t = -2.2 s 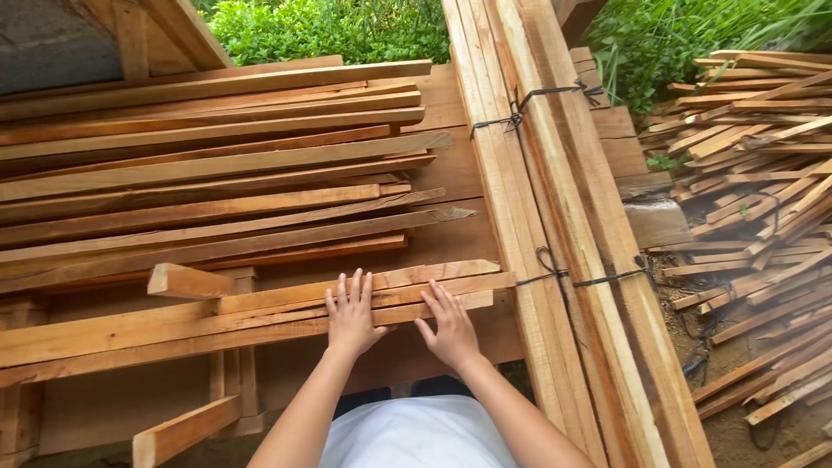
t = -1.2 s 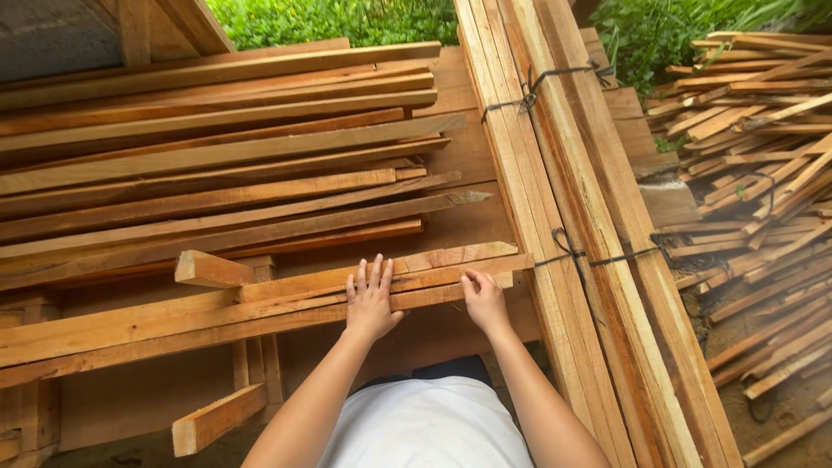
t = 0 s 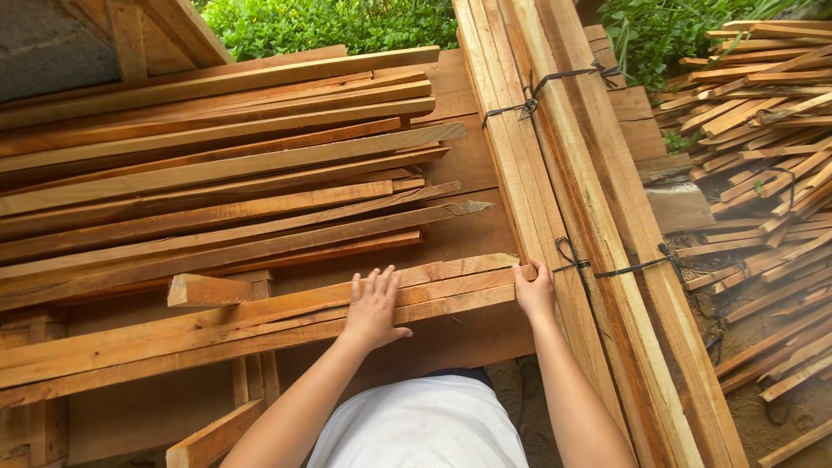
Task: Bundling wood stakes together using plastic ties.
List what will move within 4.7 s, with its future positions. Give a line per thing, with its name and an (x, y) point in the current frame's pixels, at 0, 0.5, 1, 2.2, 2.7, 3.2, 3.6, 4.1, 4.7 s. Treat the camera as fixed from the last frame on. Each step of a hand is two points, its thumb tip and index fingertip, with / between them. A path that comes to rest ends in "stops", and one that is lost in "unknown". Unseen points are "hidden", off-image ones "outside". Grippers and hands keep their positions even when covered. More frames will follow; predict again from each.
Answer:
bunch of long wooden stakes: (264, 326) (290, 328) (279, 333) (264, 332) (245, 340) (248, 337) (258, 329) (275, 329) (270, 325)
left hand: (408, 335)/(397, 273) (476, 320)/(468, 262) (457, 328)/(447, 271) (442, 326)/(432, 271) (423, 335)/(415, 282) (426, 336)/(421, 284) (440, 329)/(440, 280) (468, 323)/(457, 269) (443, 327)/(433, 273)
right hand: (512, 267)/(530, 262) (506, 265)/(526, 259) (483, 276)/(505, 267) (462, 281)/(474, 279) (463, 280)/(457, 275) (443, 289)/(440, 282) (457, 283)/(457, 278) (502, 278)/(505, 278) (464, 289)/(480, 278)

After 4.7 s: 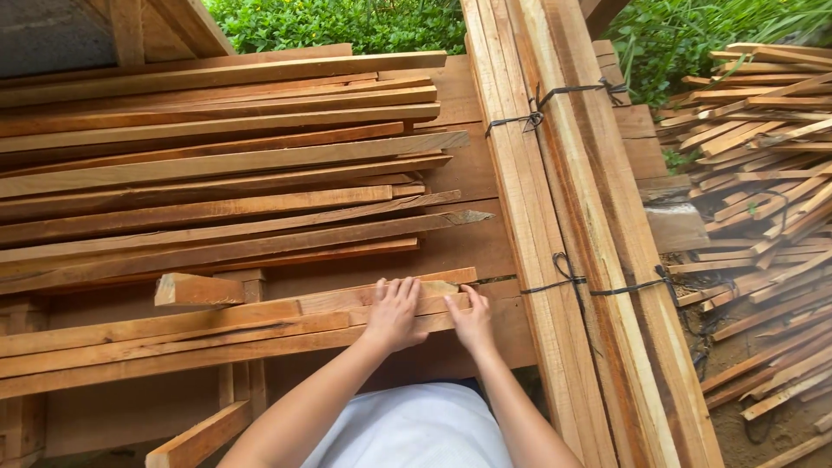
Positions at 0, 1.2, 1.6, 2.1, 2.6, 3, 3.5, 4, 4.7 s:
bunch of long wooden stakes: (244, 331) (234, 347) (233, 350) (227, 354) stops
left hand: (423, 337)/(415, 282) (410, 285)/(398, 285) (409, 290)/(400, 298) (407, 291)/(398, 298) (405, 288)/(395, 297) (405, 288)/(395, 298) (407, 289)/(396, 302) (404, 290)/(394, 303) (405, 292)/(394, 291)
right hand: (445, 299)/(461, 287) (478, 273)/(470, 286) (459, 284)/(455, 288) (458, 286)/(451, 289) (450, 282)/(450, 286) (445, 302)/(444, 300) (456, 298)/(451, 299) (470, 291)/(453, 305) (474, 279)/(455, 291)

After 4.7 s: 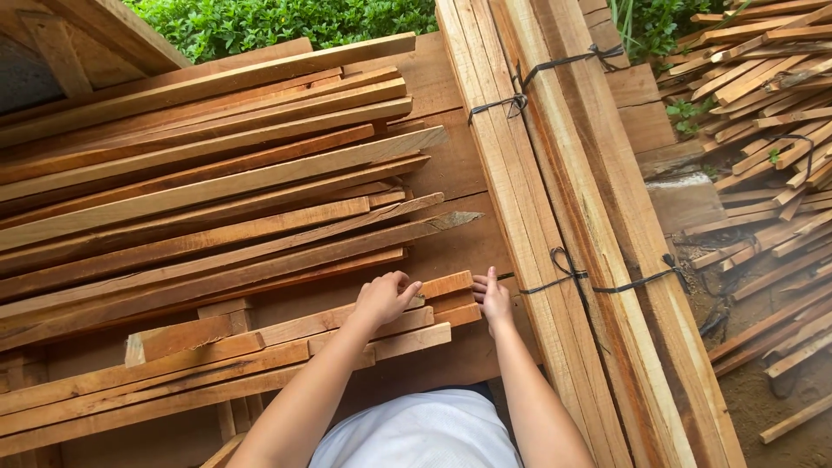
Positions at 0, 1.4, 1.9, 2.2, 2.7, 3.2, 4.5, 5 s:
bunch of long wooden stakes: (239, 367) (249, 358) (246, 359) (247, 352) (243, 356) (240, 355) (254, 353) (238, 358)
left hand: (416, 287)/(407, 284) (398, 297)/(392, 290) (443, 293)/(432, 280) (451, 289)/(439, 277) (422, 328)/(414, 307) (430, 316)/(424, 297) (462, 304)/(455, 287) (422, 339)/(418, 318)
right hand: (492, 265)/(473, 277) (427, 294)/(438, 283) (468, 280)/(477, 270) (485, 263)/(489, 260) (479, 253)/(473, 254) (489, 255)/(471, 253) (483, 270)/(471, 256) (484, 266)/(469, 262)

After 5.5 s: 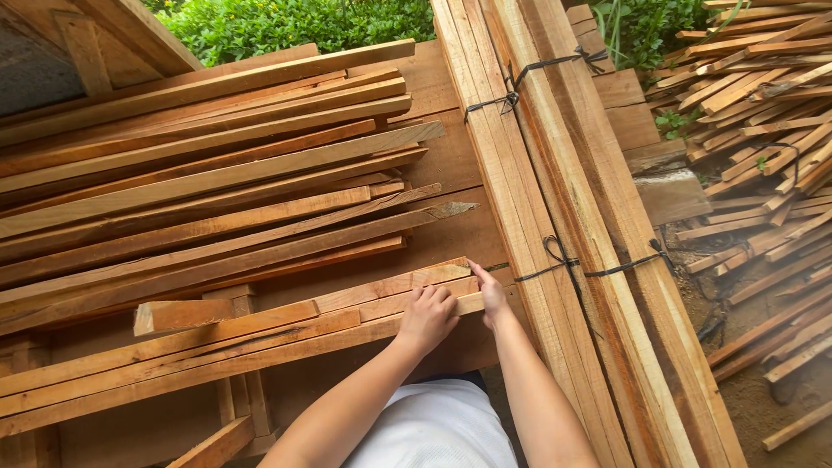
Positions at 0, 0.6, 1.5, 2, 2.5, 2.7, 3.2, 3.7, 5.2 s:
bunch of long wooden stakes: (242, 344) (253, 339) (236, 338) (230, 339) (223, 334) (222, 330) (215, 335) (237, 345) (255, 349)
left hand: (448, 323)/(445, 309) (456, 321)/(451, 307) (317, 307)/(303, 293) (325, 313)/(309, 293) (306, 305)/(308, 295) (306, 297)/(307, 289) (327, 334)/(315, 288) (384, 317)/(367, 290) (448, 338)/(442, 279)
right hand: (481, 267)/(468, 257) (480, 271)/(470, 260) (378, 313)/(380, 284) (332, 306)/(331, 288) (314, 321)/(314, 291) (323, 349)/(311, 288) (338, 341)/(321, 289) (402, 344)/(394, 283) (463, 334)/(450, 276)

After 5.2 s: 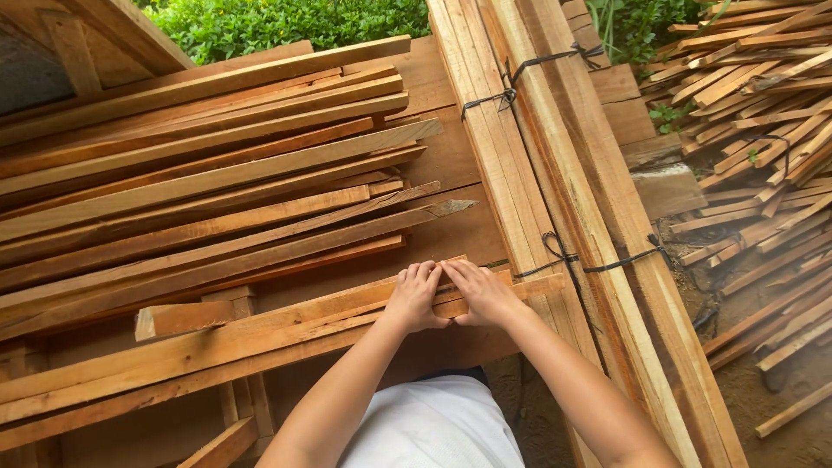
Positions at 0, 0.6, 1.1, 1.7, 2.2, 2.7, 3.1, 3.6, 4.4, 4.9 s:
bunch of long wooden stakes: (254, 344) (259, 335) (249, 344) (249, 341) (250, 339) (234, 343) (225, 346) (224, 346) (229, 339) (225, 346)
left hand: (446, 327)/(439, 269) (459, 311)/(440, 258) (436, 327)/(439, 279) (425, 323)/(424, 290) (423, 321)/(426, 293) (391, 330)/(379, 279) stops
right hand: (461, 322)/(446, 266) (468, 229)/(478, 236) (462, 234)/(468, 239) (476, 274)/(477, 267) (541, 258)/(538, 265) (473, 277)/(470, 276) (463, 254)/(459, 255) (473, 242)/(456, 248) (449, 252)/(439, 250) (452, 258)/(444, 254)

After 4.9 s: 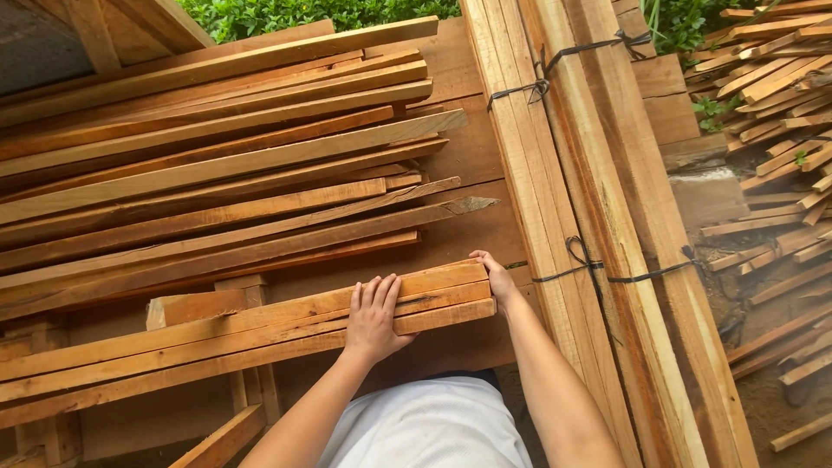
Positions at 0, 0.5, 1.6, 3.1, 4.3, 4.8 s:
bunch of long wooden stakes: (250, 338) (247, 340) (247, 338) (262, 324) (168, 337) (138, 346)
left hand: (412, 335)/(398, 279) (416, 335)/(415, 292) (433, 331)/(430, 291) (375, 331)/(343, 280) (206, 369)/(185, 320) (191, 372)/(163, 327)
right hand: (477, 259)/(469, 254) (480, 256)/(469, 251) (497, 250)/(473, 245) (426, 322)/(418, 269) (303, 350)/(294, 295) (227, 348)/(245, 312)

